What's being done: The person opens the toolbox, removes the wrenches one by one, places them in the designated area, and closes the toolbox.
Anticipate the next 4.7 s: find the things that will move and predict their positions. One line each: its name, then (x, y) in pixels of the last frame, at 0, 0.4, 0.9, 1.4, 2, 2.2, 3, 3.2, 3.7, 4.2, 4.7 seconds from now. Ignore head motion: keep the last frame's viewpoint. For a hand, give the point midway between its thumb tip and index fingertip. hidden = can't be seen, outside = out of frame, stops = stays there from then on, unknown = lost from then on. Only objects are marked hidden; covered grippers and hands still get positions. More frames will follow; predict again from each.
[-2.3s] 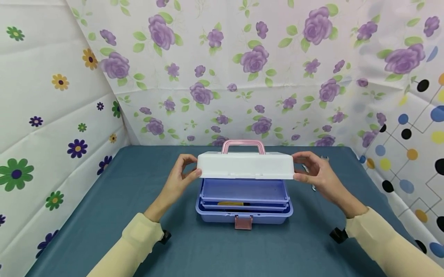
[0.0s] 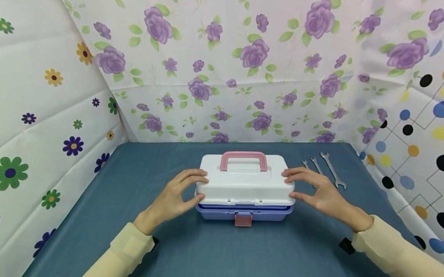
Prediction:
left hand: (204, 188) (208, 190) (217, 195) (219, 198) stops

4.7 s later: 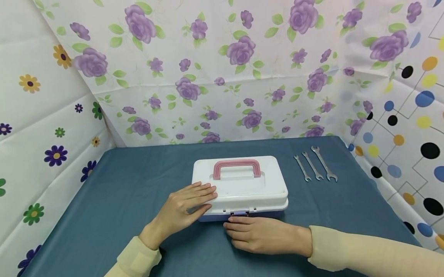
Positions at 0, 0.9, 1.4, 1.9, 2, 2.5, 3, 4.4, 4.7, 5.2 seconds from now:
right hand: (233, 240) (234, 235) (234, 240) (231, 237) (232, 232) (234, 228) (235, 220) stops

